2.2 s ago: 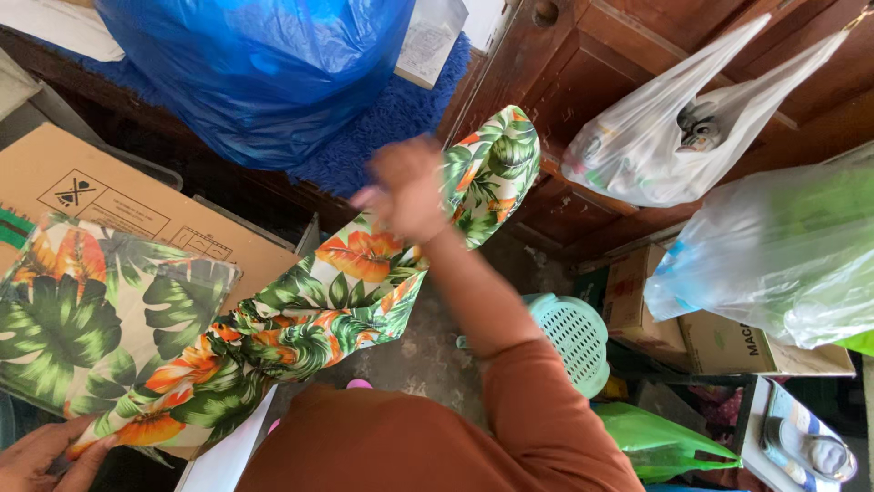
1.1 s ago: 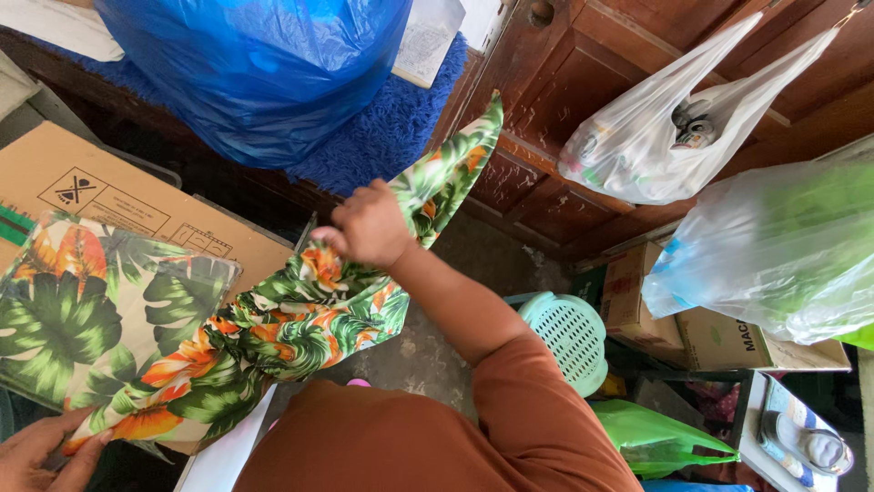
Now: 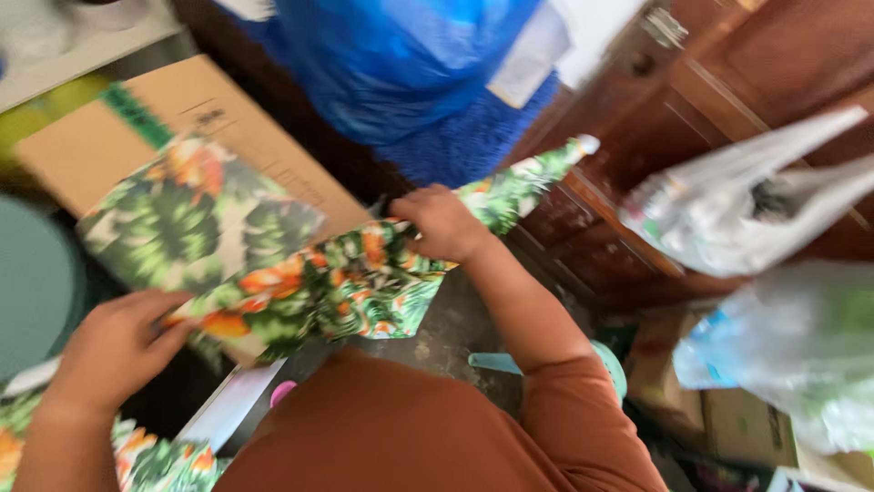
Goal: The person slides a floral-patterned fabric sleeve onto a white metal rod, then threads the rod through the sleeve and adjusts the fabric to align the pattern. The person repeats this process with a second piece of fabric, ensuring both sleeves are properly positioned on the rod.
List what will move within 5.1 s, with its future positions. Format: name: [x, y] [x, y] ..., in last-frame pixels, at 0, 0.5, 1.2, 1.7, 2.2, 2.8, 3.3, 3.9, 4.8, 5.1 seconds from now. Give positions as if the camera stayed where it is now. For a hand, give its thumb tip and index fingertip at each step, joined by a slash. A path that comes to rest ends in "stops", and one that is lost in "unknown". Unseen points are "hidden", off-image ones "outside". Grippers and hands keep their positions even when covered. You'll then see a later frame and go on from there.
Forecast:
floral curtain panel: [321, 287] [217, 357] [109, 426] [109, 414] [67, 444] [81, 437] [17, 462] [200, 367] [185, 373] [189, 369]
white metal curtain rod: [587, 145] [546, 169] hidden hidden hidden hidden [547, 155] [536, 167] [474, 196] [486, 191]
left hand: [189, 325]/[185, 300] [87, 394]/[86, 367] outside outside outside outside [143, 350]/[148, 336] [165, 354]/[134, 341] [162, 352]/[123, 347] [157, 357]/[112, 356]
right hand: [411, 245]/[402, 221] [418, 228]/[412, 218] [412, 215]/[420, 203] [430, 204]/[434, 190] [427, 211]/[436, 197] [429, 209]/[428, 200] [411, 221]/[409, 211] [403, 227]/[406, 220] [217, 352]/[179, 299] [397, 260]/[406, 198]

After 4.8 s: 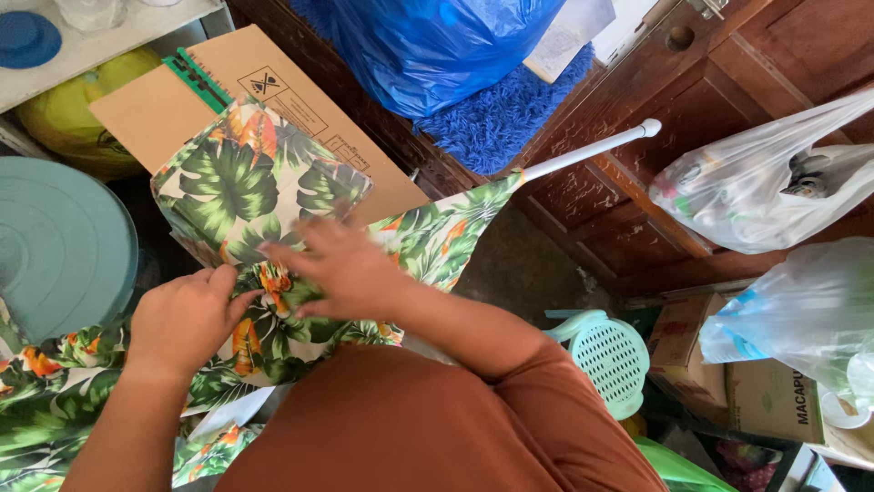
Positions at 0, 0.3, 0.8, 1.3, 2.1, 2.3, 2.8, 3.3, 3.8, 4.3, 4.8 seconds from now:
floral curtain panel: [280, 314] [286, 311] [137, 366] [56, 439] [53, 467] [67, 476] outside [36, 481] [29, 478] outside outside
white metal curtain rod: [560, 161] [585, 152] [494, 202] [487, 208] [518, 209] [518, 209] [484, 230] [487, 241] [501, 232] stops
left hand: [256, 295]/[222, 287] [252, 299]/[215, 294] [274, 300]/[240, 292] [198, 323]/[191, 321] outside outside outside outside outside outside outside
right hand: [311, 296]/[283, 242] [476, 221]/[494, 159] [413, 239]/[409, 227] [403, 243]/[402, 231] [435, 235]/[434, 222] [441, 239]/[436, 221] [422, 255]/[421, 234] [413, 260]/[413, 247] [425, 252]/[429, 241] [423, 256]/[420, 237] [425, 252]/[417, 230]

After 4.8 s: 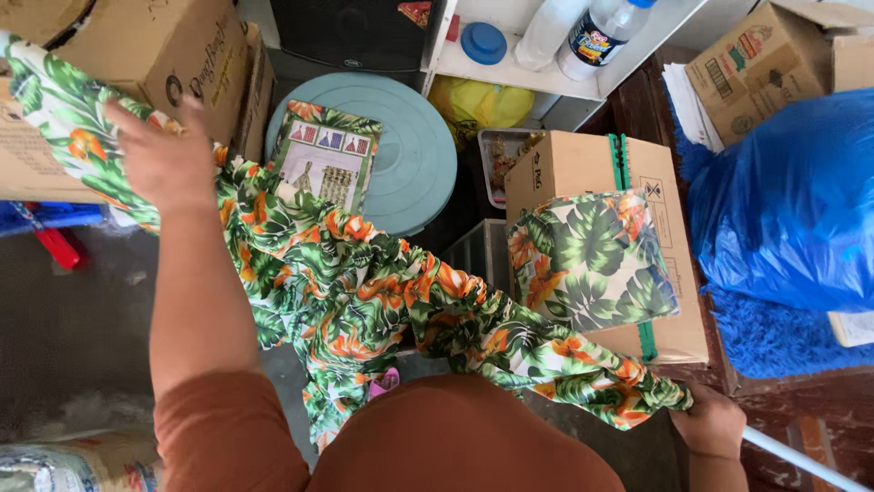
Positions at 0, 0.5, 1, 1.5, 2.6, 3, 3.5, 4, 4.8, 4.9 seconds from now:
floral curtain panel: [348, 273] [356, 282] [367, 295] [384, 280] [485, 293] [500, 280] [536, 296] [502, 284] [521, 296] [510, 288]
white metal curtain rod: [776, 448] [770, 431] [762, 422] [764, 419] [763, 403] [782, 405] [785, 404] [834, 402] [844, 389] [828, 384]
left hand: [181, 115]/[103, 102] [282, 177]/[272, 137] [364, 258]/[388, 211] [350, 233]/[367, 196] [579, 341]/[602, 316] [492, 276]/[501, 272] [560, 329]/[606, 308] [493, 274]/[516, 263] [510, 275]/[518, 266] [503, 273]/[508, 265]
right hand: [664, 391]/[673, 369] [662, 383]/[671, 364] [656, 373]/[662, 356] [651, 372]/[657, 356] [628, 353]/[637, 348] [626, 350]/[639, 342] [615, 345]/[635, 342] [621, 345]/[628, 327] [612, 328]/[624, 314] [609, 328]/[620, 315]

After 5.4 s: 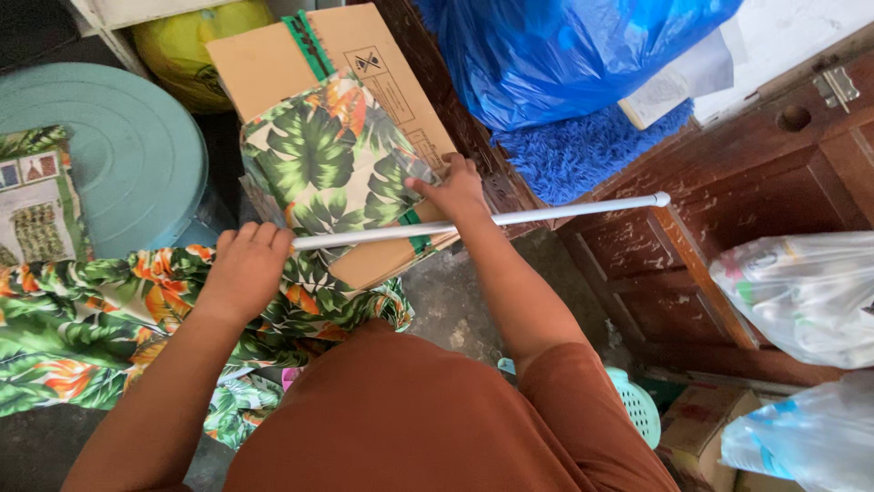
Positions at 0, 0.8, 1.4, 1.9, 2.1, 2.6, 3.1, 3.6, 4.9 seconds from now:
floral curtain panel: [150, 314] [98, 321] [181, 303] stops
white metal curtain rod: [451, 225] [441, 224] [576, 235] stops
folded floral curtain: [335, 157] [359, 26] [437, 189] [435, 194] [438, 207] [475, 266] [464, 287] [472, 270] [467, 164]
clear plastic curtain package with card insert: [335, 157] [359, 26] [437, 189] [435, 194] [438, 207] [475, 266] [464, 287] [472, 270] [467, 164]
left hand: [279, 255]/[285, 241] [292, 256]/[290, 242] [347, 194]/[316, 169] [364, 184]/[341, 132] [396, 188]/[395, 154] [452, 251]/[432, 136] [461, 262]/[464, 166] [430, 225]/[444, 202] [458, 266]/[437, 181]
right hand: [411, 188]/[443, 162] [439, 34]/outside [500, 265]/[500, 257] [470, 293]/[471, 285] [459, 306]/[474, 304] [465, 257]/[492, 217] [486, 249]/[494, 240] [521, 252]/[526, 231] [458, 313]/[461, 278]

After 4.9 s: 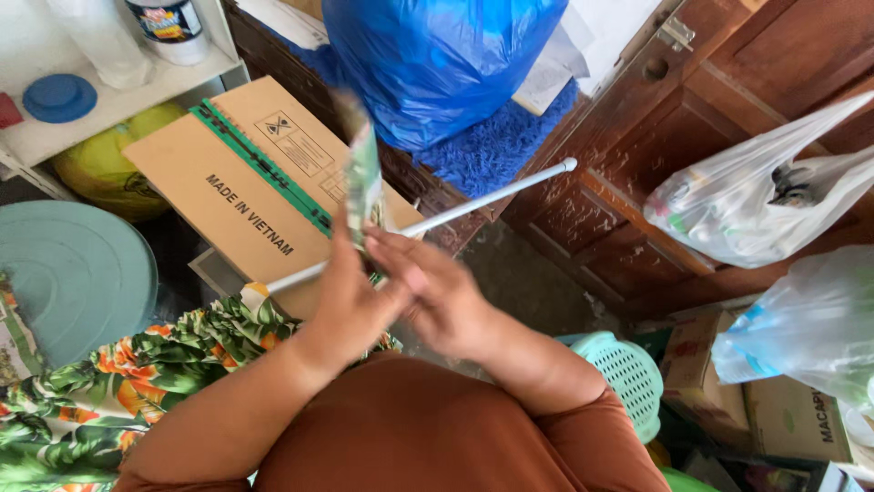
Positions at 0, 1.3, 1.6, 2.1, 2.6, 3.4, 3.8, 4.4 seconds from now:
folded floral curtain: [362, 178] [288, 151] [286, 177] [251, 227] [316, 281] [303, 252] [350, 217] [346, 202]
clear plastic curtain package with card insert: [362, 178] [288, 151] [286, 177] [251, 227] [309, 282] [296, 253] [336, 217] [339, 202]
left hand: [388, 264]/[352, 203] [180, 186]/[193, 148] [177, 228]/[180, 186] [139, 265]/[92, 250] [352, 216]/[371, 186] [308, 174]/[310, 167] [329, 156]/[333, 145] [328, 157]/[328, 152]
right hand: [399, 302]/[393, 273] [450, 237]/[452, 210] [465, 204]/[465, 187] [430, 201]/[430, 186] [391, 203]/[386, 193] [369, 222]/[371, 220] [415, 183]/[414, 175] [413, 208]/[411, 171]

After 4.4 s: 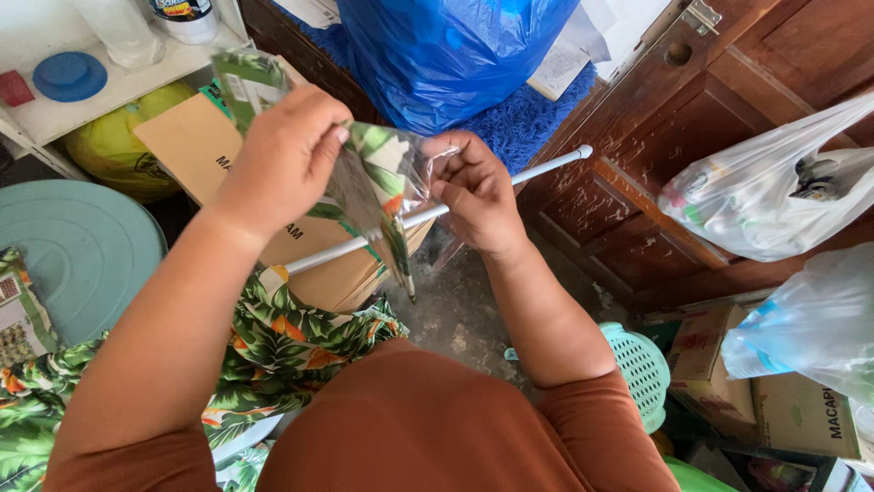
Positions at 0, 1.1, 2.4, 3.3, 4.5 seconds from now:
folded floral curtain: [362, 178] [337, 170] [314, 239] [317, 208] [330, 220]
clear plastic curtain package with card insert: [355, 178] [330, 170] [314, 239] [317, 208] [313, 219]
left hand: [345, 129]/[344, 124] [295, 112]/[289, 103] [331, 305]/[332, 284] [393, 268]/[388, 257] [213, 206]/[210, 209]
right hand: [431, 186]/[430, 146] [404, 212]/[396, 192] [454, 229]/[448, 223] [439, 253]/[437, 242] [401, 240]/[410, 222]

